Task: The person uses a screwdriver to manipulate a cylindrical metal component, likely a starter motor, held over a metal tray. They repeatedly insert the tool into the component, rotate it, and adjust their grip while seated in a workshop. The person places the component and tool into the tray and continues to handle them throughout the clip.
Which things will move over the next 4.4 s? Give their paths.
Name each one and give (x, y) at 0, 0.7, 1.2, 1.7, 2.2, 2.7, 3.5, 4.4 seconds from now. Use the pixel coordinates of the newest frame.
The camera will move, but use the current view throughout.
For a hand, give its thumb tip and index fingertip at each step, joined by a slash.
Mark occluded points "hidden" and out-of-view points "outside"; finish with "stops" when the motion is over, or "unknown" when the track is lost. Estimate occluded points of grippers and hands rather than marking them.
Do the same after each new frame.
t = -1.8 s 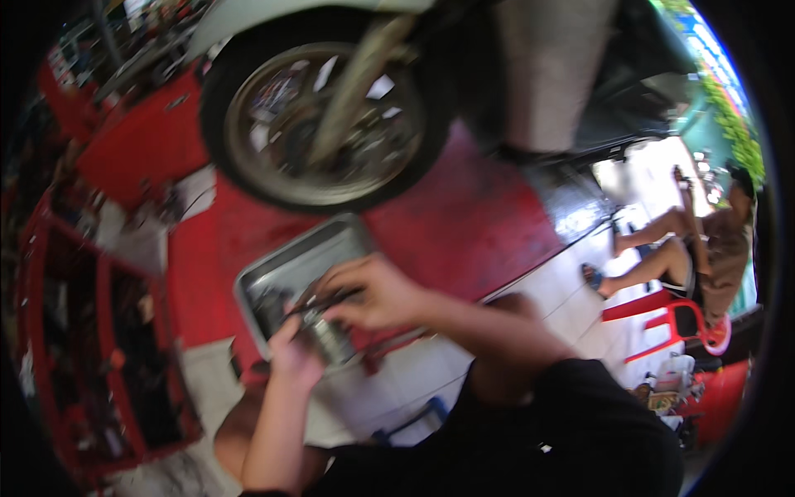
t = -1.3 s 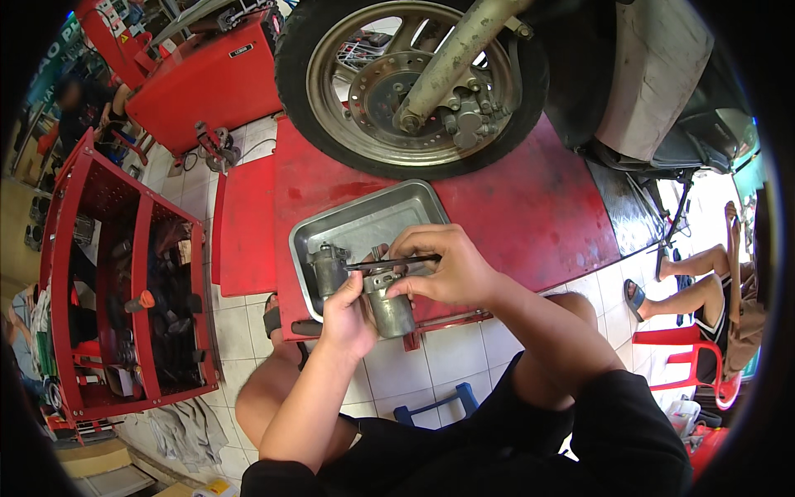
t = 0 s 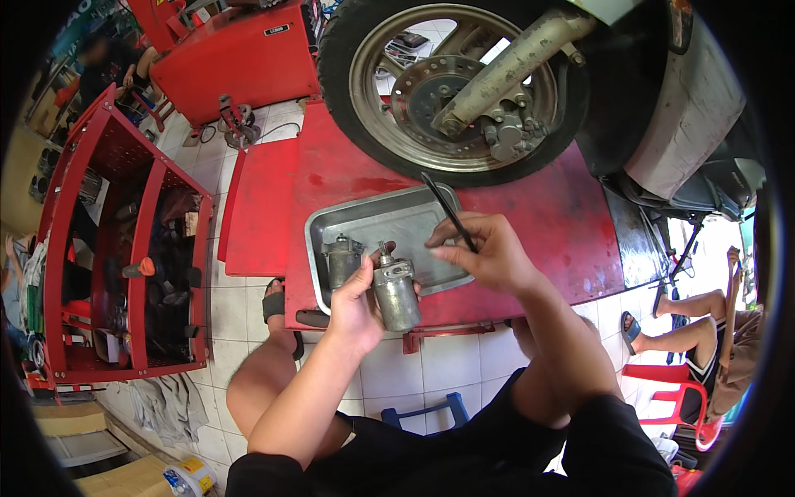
silver cylindrical starter motor: (395, 293) (410, 310) (412, 308) (415, 311) (414, 312) (413, 314) (390, 291) (410, 307)
long thin black screwdriver-like tool: (451, 212) (414, 284) (415, 272) (416, 286) (418, 273) (418, 279) (478, 231) (505, 246)
left hand: (360, 253)/(394, 246) (397, 265)/(404, 248) (395, 266)/(407, 251) (394, 269)/(414, 255) (392, 268)/(412, 257) (389, 269)/(413, 256) (352, 251)/(388, 248) (381, 264)/(412, 265)
right hand: (438, 255)/(440, 242) (420, 300)/(422, 279) (418, 296)/(424, 272) (413, 303)/(421, 280) (411, 301)/(419, 275) (411, 302)/(418, 275) (470, 239)/(465, 228) (484, 256)/(482, 244)

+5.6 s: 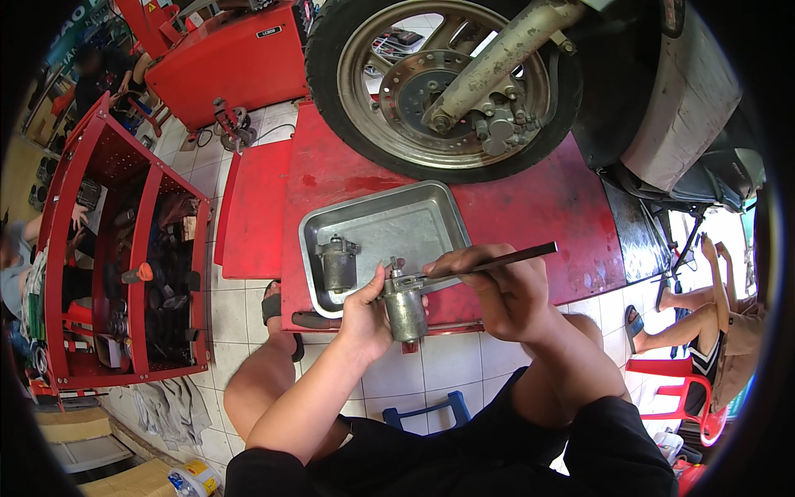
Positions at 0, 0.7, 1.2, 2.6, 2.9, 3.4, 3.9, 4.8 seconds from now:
silver cylindrical starter motor: (404, 307) (409, 311) (412, 312) (412, 316) (412, 318) (417, 318) (414, 315) (412, 314)
long thin black screwdriver-like tool: (487, 265) (483, 261) (485, 259) (502, 283) (493, 294) (484, 252) (485, 257) (490, 270)
left hand: (377, 263)/(405, 269) (386, 268)/(411, 275) (387, 269)/(413, 276) (390, 271)/(414, 273) (392, 272)/(413, 277) (400, 274)/(420, 277) (393, 272)/(419, 279) (392, 269)/(418, 277)
right hand: (466, 271)/(458, 266) (456, 277)/(451, 250) (462, 272)/(449, 259) (466, 291)/(453, 288) (450, 300)/(448, 295) (452, 278)/(444, 242) (459, 274)/(449, 242) (462, 285)/(447, 277)

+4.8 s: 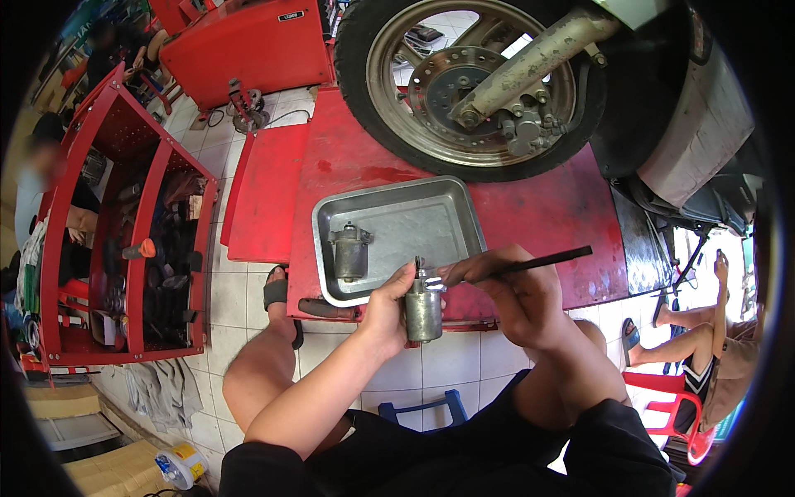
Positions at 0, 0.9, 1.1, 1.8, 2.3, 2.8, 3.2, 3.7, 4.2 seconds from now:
long thin black screwdriver-like tool: (511, 267) (512, 273) (513, 278) (511, 280) (506, 284) (508, 301) (506, 300) (508, 297) (509, 291)
left hand: (406, 261)/(431, 271) (412, 262)/(431, 265) (413, 264)/(433, 268) (410, 264)/(427, 268) (413, 268)/(428, 274) (412, 270)/(431, 278) (411, 267)/(427, 276) (405, 263)/(420, 266) (400, 259)/(411, 257)
right hand: (481, 281)/(469, 271) (486, 279)/(472, 268) (486, 280)/(473, 278) (470, 287)/(460, 279) (470, 290)/(459, 285) (474, 308)/(462, 302) (465, 308)/(459, 294) (460, 302)/(456, 292) (464, 297)/(457, 290)

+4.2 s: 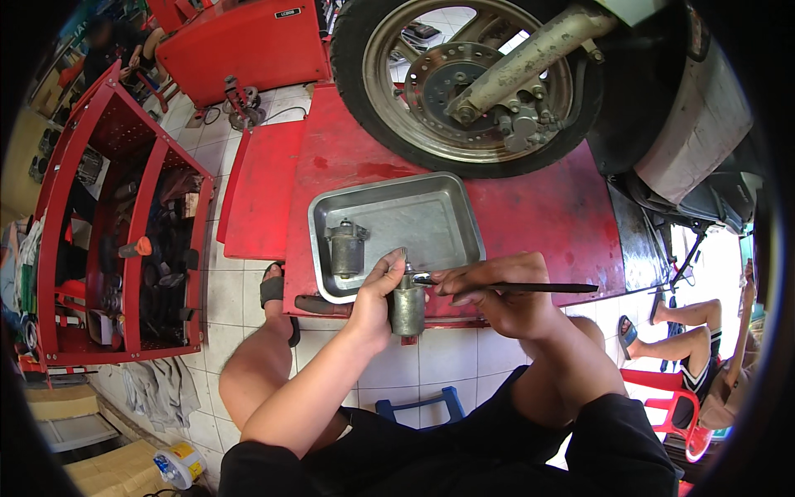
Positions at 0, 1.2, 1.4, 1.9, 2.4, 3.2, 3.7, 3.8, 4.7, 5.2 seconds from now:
silver cylindrical starter motor: (407, 306) (409, 271) (425, 271) (395, 248) (411, 242) (437, 233) stops
long thin black screwdriver-like tool: (507, 287) (515, 188) (493, 194) (497, 191) (495, 200) (502, 230) (510, 220) (508, 225) (469, 240) (456, 250)
left hand: (397, 255)/(408, 253) (425, 284)/(383, 231) (432, 283)/(396, 224) (409, 212)/(376, 203) (422, 201)/(392, 189) (364, 270)/(350, 245) (341, 264)/(321, 254) (344, 268)/(323, 259) (367, 288)/(355, 267) (384, 312)/(377, 285)
right hand: (462, 292)/(454, 286) (498, 207)/(493, 204) (490, 218)/(492, 218) (508, 233)/(505, 231) (505, 237)/(508, 238) (505, 244)/(508, 241) (497, 237)/(517, 229) (496, 241)/(515, 233) (458, 258)/(477, 251) (476, 265)/(473, 264)

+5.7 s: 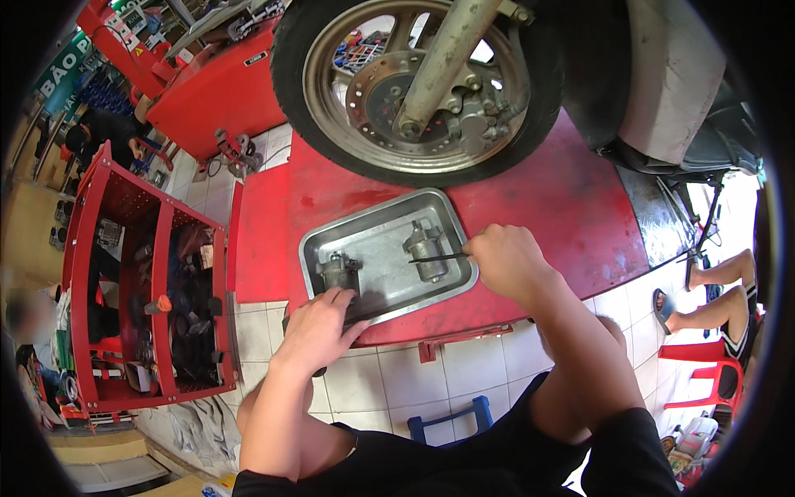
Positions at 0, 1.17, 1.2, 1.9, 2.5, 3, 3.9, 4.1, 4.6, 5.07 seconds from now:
long thin black screwdriver-like tool: (463, 255) (462, 257) (463, 257) (428, 275) (387, 286) (381, 284) (383, 278) (373, 275) (378, 271) (382, 269)
left hand: (364, 324)/(351, 298) (348, 309)/(333, 287) (349, 309)/(334, 287) (336, 303)/(326, 283) (299, 291)/(288, 277) (305, 281)/(290, 276) (317, 285)/(306, 272) (361, 294)/(356, 273) (373, 278)/(380, 270) (379, 276)/(381, 269)
right hand: (483, 258)/(482, 255) (481, 260)/(496, 259) (479, 259)/(496, 259) (448, 265)/(467, 269) (402, 286)/(424, 293) (394, 278)/(406, 300) (411, 281)/(422, 276) (416, 273)/(421, 260) (449, 234)/(445, 201) (447, 234)/(445, 206)

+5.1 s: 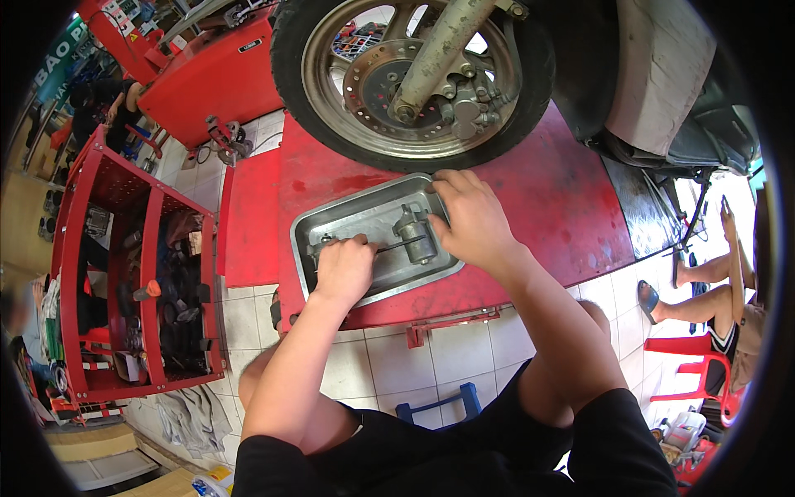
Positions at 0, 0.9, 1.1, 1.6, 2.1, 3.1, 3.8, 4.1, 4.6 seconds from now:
right hand: (438, 216)/(437, 189) (440, 215)/(440, 200) (444, 213)/(443, 200) stops

